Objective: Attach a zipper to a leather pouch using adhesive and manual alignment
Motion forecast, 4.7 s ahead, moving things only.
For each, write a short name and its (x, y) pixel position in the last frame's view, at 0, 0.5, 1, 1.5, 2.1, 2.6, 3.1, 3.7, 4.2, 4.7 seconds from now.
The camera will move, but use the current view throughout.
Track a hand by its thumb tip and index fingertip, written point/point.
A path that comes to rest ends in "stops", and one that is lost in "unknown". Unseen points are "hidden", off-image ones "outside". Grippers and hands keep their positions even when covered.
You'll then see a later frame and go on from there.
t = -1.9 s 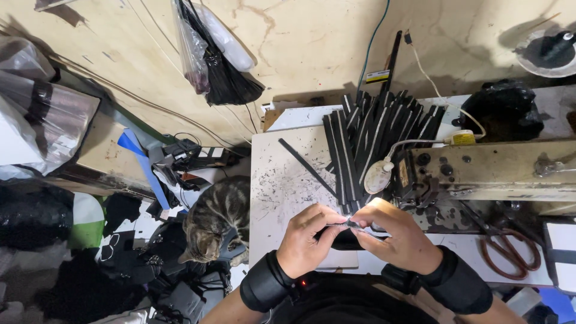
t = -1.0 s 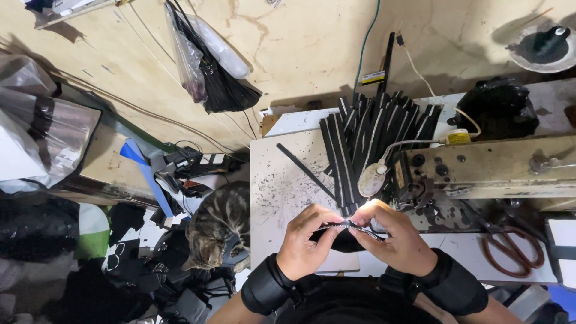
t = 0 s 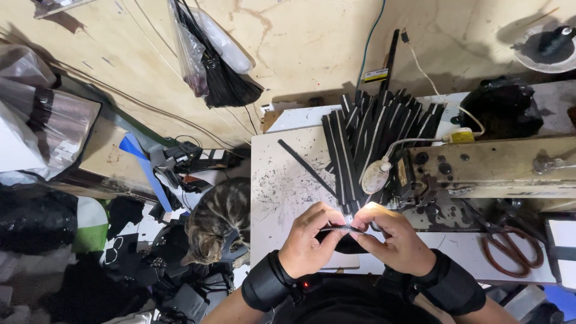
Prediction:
black leather pouch panel with white lining: (347, 241) (345, 242) (346, 242) (346, 235) (346, 197) (341, 176) (329, 172) (323, 173) (325, 175) (329, 177)
left hand: (342, 227)/(343, 224) (342, 225)/(339, 222) (341, 225)/(339, 224) (334, 219)/(340, 220) (310, 191)/(311, 190) (337, 197)/(336, 193) (327, 202)/(330, 193) (324, 203)/(328, 195) (326, 204)/(329, 194) (329, 208)/(332, 196)
right hand: (355, 233)/(358, 230) (351, 231)/(353, 227) (350, 231)/(352, 229) (349, 228)/(351, 222) (361, 210)/(356, 205) (354, 202)/(352, 202) (349, 215)/(350, 211) (348, 211)/(352, 214) (351, 212)/(349, 210) (356, 206)/(358, 215)

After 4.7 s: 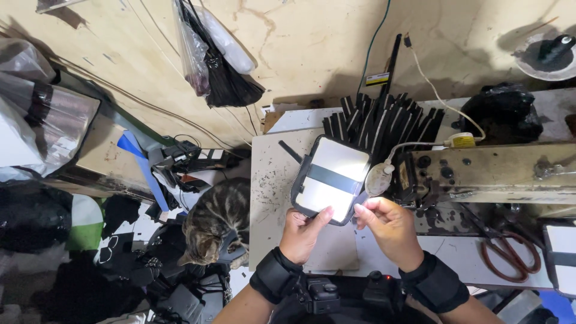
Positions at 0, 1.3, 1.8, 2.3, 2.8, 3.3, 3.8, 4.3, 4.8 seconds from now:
black leather pouch panel with white lining: (331, 179) (335, 187) (337, 189) (336, 188) (335, 188) (335, 187) (333, 187) (333, 187) (335, 195)
left hand: (331, 210)/(334, 198) (333, 217)/(337, 207) (341, 217)/(340, 206) (336, 216)/(335, 205) (336, 215)/(335, 205) (336, 213)/(336, 207) (334, 212)/(334, 211) (335, 215)/(332, 206) (337, 220)/(337, 212)
right hand: (358, 209)/(359, 217) (360, 206)/(361, 224) (354, 214)/(353, 225) (350, 224)/(350, 228) (349, 226)/(348, 228) (346, 224)/(347, 225) (341, 221)/(342, 221) (347, 217)/(349, 224) (357, 208)/(358, 221)

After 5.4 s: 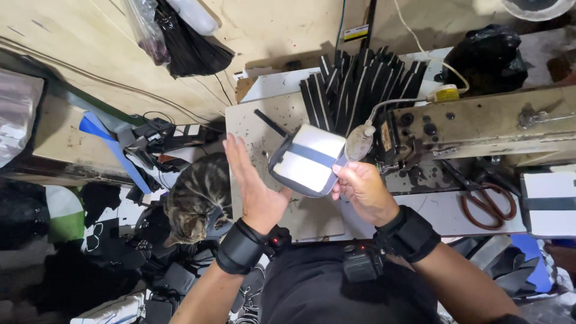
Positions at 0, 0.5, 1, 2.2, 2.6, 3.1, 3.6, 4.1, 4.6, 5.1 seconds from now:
black leather pouch panel with white lining: (310, 159) (316, 185) (330, 200) (342, 216) (343, 217) (342, 219) (333, 210) (329, 210) (323, 205) (325, 204)
left hand: (288, 180)/(237, 137) (305, 174)/(297, 182) (317, 182)/(311, 189) (332, 201)/(325, 207) (334, 201)/(335, 198) (334, 205)/(331, 208) (323, 190)/(326, 182) (312, 188)/(313, 186) (289, 178)/(292, 178) (300, 185)/(298, 173)
right hand: (331, 166)/(332, 177) (342, 167)/(352, 166) (345, 173)/(344, 170) (342, 173)/(339, 178) (341, 177)/(338, 182) (341, 178)/(340, 184) (331, 191)/(330, 187) (328, 193)/(333, 191) (337, 189)/(339, 187) (333, 185)/(339, 184)

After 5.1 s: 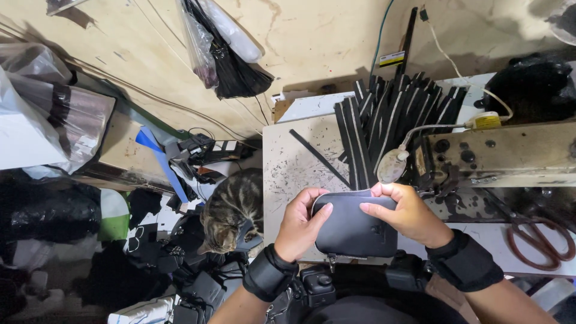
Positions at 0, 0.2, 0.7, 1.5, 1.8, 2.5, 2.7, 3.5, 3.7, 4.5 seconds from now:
black leather pouch panel with white lining: (354, 225) (354, 225) (351, 225) (350, 241) (355, 250) (358, 249) (357, 245) (309, 229) (307, 230) (348, 238)
black zipper half strip: (320, 158) (320, 158) (320, 158) (320, 158) (320, 158) (320, 158) (320, 158) (314, 153) (314, 155) (346, 205)
left hand: (330, 204)/(329, 192) (331, 207)/(329, 195) (331, 209)/(327, 198) (337, 213)/(337, 204) (343, 224)/(344, 217) (346, 222)/(346, 214) (345, 216)/(345, 212) (297, 209)/(294, 206) (295, 211)/(293, 208) (336, 230)/(330, 226)
right hand: (363, 207)/(369, 206) (363, 207)/(369, 205) (357, 206)/(362, 202) (352, 201)/(354, 206) (357, 217)/(358, 224) (364, 220)/(364, 225) (364, 217)/(362, 222) (341, 193)/(343, 182) (340, 190)/(341, 178) (359, 208)/(356, 205)

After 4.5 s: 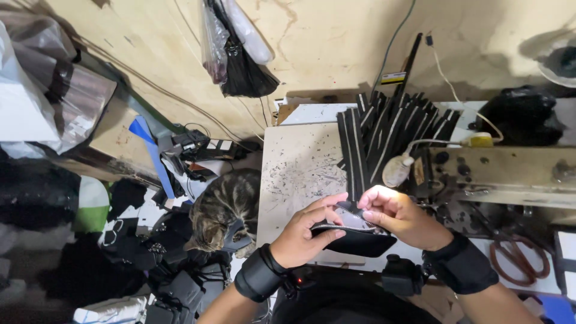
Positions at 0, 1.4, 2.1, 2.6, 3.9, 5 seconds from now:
black leather pouch panel with white lining: (353, 241) (360, 261) (347, 257) (345, 253) (337, 255) (315, 241)
black zipper half strip: (351, 211) (371, 222) (356, 222) (352, 219) (350, 219) (340, 212)
left hand: (343, 233)/(338, 228) (354, 250)/(351, 243) (342, 241)/(338, 234) (337, 233)/(337, 226) (324, 237)/(331, 225) (303, 226)/(305, 216)
right hand: (364, 214)/(362, 211) (378, 238)/(374, 210) (370, 226)/(364, 217) (374, 213)/(366, 217) (368, 220)/(379, 232) (388, 211)/(392, 226)

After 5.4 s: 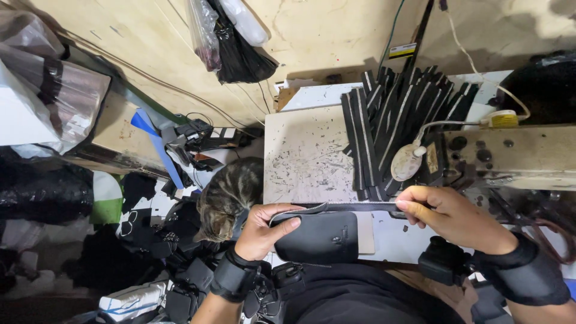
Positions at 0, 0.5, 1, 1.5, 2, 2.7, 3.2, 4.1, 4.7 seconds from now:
black leather pouch panel with white lining: (316, 236) (313, 233) (311, 234) (311, 235) (308, 233) (317, 233) (342, 247) (351, 248) (352, 246)
black zipper half strip: (349, 207) (349, 204) (348, 208) (348, 207) (346, 206) (375, 199) (373, 202) (369, 208) (369, 207)
left hand: (300, 222)/(303, 210) (299, 219)/(301, 208) (295, 221)/(297, 210) (294, 221)/(296, 210) (294, 220)/(297, 209) (307, 216)/(310, 207) (333, 229)/(337, 220) (339, 231)/(343, 223) (343, 234)/(346, 219)
right hand: (400, 203)/(407, 219) (401, 202)/(414, 222) (400, 204)/(419, 225) (400, 203)/(419, 222) (402, 204)/(398, 216) (392, 207)/(373, 201) (378, 210)/(370, 210) (381, 211)/(374, 210) (381, 210)/(373, 216)

